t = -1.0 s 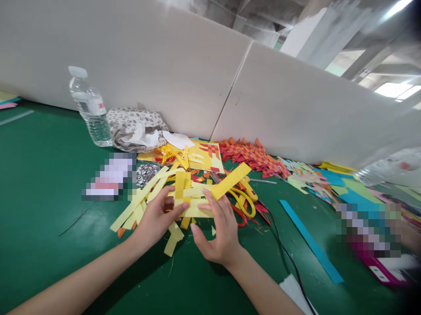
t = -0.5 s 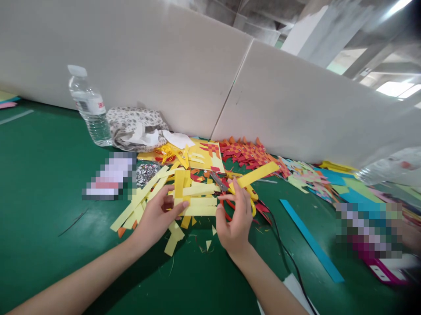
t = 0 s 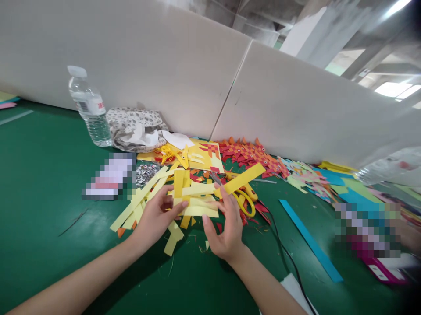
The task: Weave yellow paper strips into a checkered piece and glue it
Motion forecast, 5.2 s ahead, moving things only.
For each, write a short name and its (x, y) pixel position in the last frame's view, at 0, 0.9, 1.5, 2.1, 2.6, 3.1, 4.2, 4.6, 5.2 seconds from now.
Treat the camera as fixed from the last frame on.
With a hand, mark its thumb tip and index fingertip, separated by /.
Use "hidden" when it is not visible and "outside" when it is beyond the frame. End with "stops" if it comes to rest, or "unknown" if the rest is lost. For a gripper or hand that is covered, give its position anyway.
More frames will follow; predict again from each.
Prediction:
yellow checkered woven paper piece: (189, 198) (189, 198) (188, 197) (185, 190) (187, 190) (191, 193) (185, 202) (187, 213) (187, 208)
golden yellow paper strip: (242, 179) (232, 181) (231, 181) (196, 190) (193, 189) (197, 187) (188, 201) (191, 213) hidden
left hand: (188, 202)/(179, 192) (185, 207)/(181, 191) (187, 201)/(181, 191) (180, 192)/(177, 183) (184, 195)/(182, 185) (186, 200)/(186, 188) (189, 199)/(184, 191) (190, 202)/(191, 200) (190, 206)/(188, 204)
right hand: (208, 217)/(222, 188) (196, 229)/(208, 193) (198, 224)/(207, 192) (205, 220)/(204, 203) (203, 206)/(212, 185) (203, 203)/(216, 182) (192, 216)/(206, 186) (202, 205)/(203, 199) (209, 200)/(218, 189)

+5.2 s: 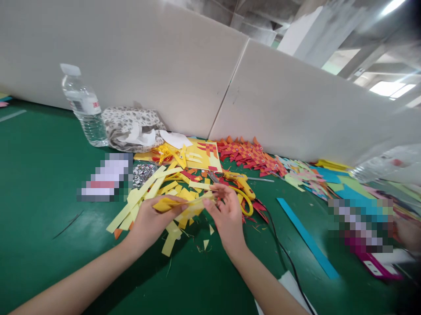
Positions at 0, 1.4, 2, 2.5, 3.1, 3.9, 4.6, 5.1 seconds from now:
yellow checkered woven paper piece: (184, 207) (185, 214) (183, 219) (182, 223) (180, 224) (181, 227) (183, 236) (181, 226)
golden yellow paper strip: hidden (184, 219) (188, 195) (197, 222) (182, 226) (197, 210) (196, 203) (189, 198)
left hand: (187, 206)/(186, 204) (181, 196)/(187, 198) (188, 205)/(189, 203) (191, 214)/(189, 205) (186, 214)/(189, 204) (190, 214)/(186, 207) (193, 217)/(187, 214) (191, 208)/(184, 206)
right hand: (207, 200)/(215, 188) (195, 217)/(202, 192) (198, 208)/(201, 193) (202, 204)/(200, 203) (193, 215)/(192, 211) (199, 208)/(204, 193) (200, 200)/(208, 190) (203, 205)/(203, 201)

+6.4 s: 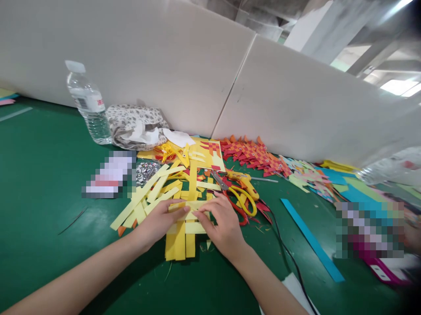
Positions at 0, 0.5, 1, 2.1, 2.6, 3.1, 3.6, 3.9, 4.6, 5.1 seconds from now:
yellow checkered woven paper piece: (184, 222) (184, 224) (185, 226) (183, 212) (181, 210) (184, 211) (182, 213) (184, 212) stops
golden yellow paper strip: (192, 197) (196, 193) (195, 191) (189, 210) (178, 214) (192, 210) (187, 206) (190, 212) (194, 221) (192, 225)
left hand: (192, 206)/(187, 202) (189, 209)/(186, 202) (194, 215)/(190, 205) (180, 196)/(182, 192) (181, 198)/(182, 194) (182, 197)/(184, 195) (184, 196)/(186, 194) (184, 195)/(185, 192) (185, 194)/(183, 193) (189, 197)/(184, 197)
right hand: (198, 212)/(199, 215) (200, 213)/(200, 198) (204, 219)/(194, 202) (204, 204)/(205, 198) (192, 228)/(183, 226) (171, 255)/(166, 245) (193, 218)/(191, 216) (198, 206)/(208, 192) (193, 211)/(204, 194) (193, 212)/(203, 195)

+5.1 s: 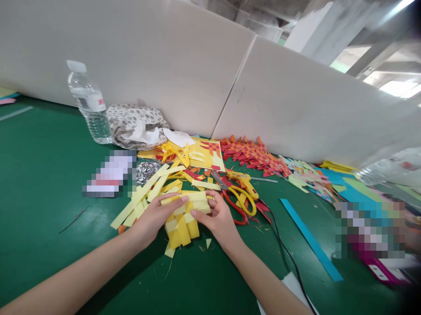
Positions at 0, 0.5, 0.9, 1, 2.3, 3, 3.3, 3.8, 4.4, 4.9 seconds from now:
yellow checkered woven paper piece: (185, 214) (185, 210) (193, 199) (192, 196) (207, 194) (202, 199) (201, 201) (205, 201) (208, 202) (210, 203)
left hand: (189, 197)/(185, 196) (188, 196)/(182, 192) (190, 198)/(187, 194) (191, 196)/(189, 192) (210, 211)/(208, 190) (198, 193)/(195, 188) (198, 192)/(195, 188) (204, 201)/(202, 188) (202, 198)/(197, 195) (208, 208)/(199, 193)
right hand: (194, 211)/(203, 195) (189, 218)/(198, 195) (196, 210)/(204, 191) (202, 205)/(213, 188) (211, 205)/(210, 199) (215, 200)/(213, 197) (212, 206)/(210, 204) (213, 202)/(214, 197) (219, 198)/(222, 197) (217, 200)/(219, 196)

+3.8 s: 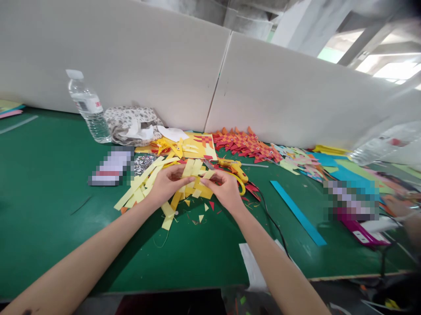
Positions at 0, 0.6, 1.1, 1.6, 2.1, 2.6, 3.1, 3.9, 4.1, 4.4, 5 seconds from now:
yellow checkered woven paper piece: (195, 180) (198, 182) (200, 182) (202, 187) (207, 196) (207, 192) (204, 186) (201, 180) (201, 181) (202, 183) (203, 185)
left hand: (193, 179)/(192, 170) (192, 177)/(188, 177) (197, 185)/(190, 174) (195, 178)/(195, 176) (200, 186)/(196, 188) (201, 185)/(197, 185) (198, 181)/(192, 185) (197, 183)/(189, 179) (199, 185)/(191, 180) (199, 185)/(197, 178) (200, 190)/(199, 183)
right hand: (202, 181)/(203, 178) (207, 177)/(210, 177) (205, 178)/(208, 176) (201, 184)/(202, 178) (202, 180)/(210, 188) (204, 178)/(208, 181) (207, 177)/(211, 176) (206, 178)/(213, 168) (206, 179)/(213, 168) (205, 180)/(210, 173) (206, 179)/(210, 179)

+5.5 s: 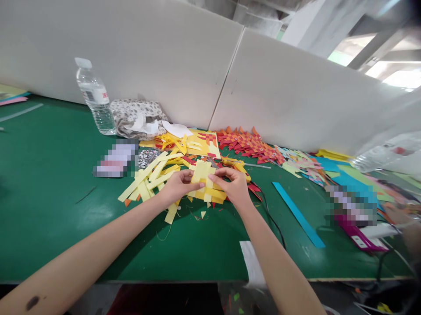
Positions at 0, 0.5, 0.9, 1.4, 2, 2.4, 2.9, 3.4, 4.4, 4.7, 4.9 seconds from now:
yellow checkered woven paper piece: (206, 182) (196, 171) (201, 175) (198, 169) (198, 169) (198, 170) (199, 171) (199, 172) (203, 177) (206, 182) (205, 183)
left hand: (205, 188)/(203, 179) (198, 173)/(193, 166) (199, 175)/(194, 171) (195, 168)/(192, 167) (194, 167)/(192, 165) (193, 166)/(192, 166) (199, 173)/(194, 167) (200, 175)/(194, 169) (199, 173)/(196, 170) (200, 173)/(198, 175) (200, 174)/(198, 176)
right hand: (209, 176)/(213, 176) (208, 176)/(214, 165) (215, 172)/(219, 161) (204, 181)/(215, 160) (204, 181)/(213, 165) (205, 179)/(212, 167) (211, 173)/(212, 169) (211, 174)/(214, 167) (210, 175)/(218, 163) stops

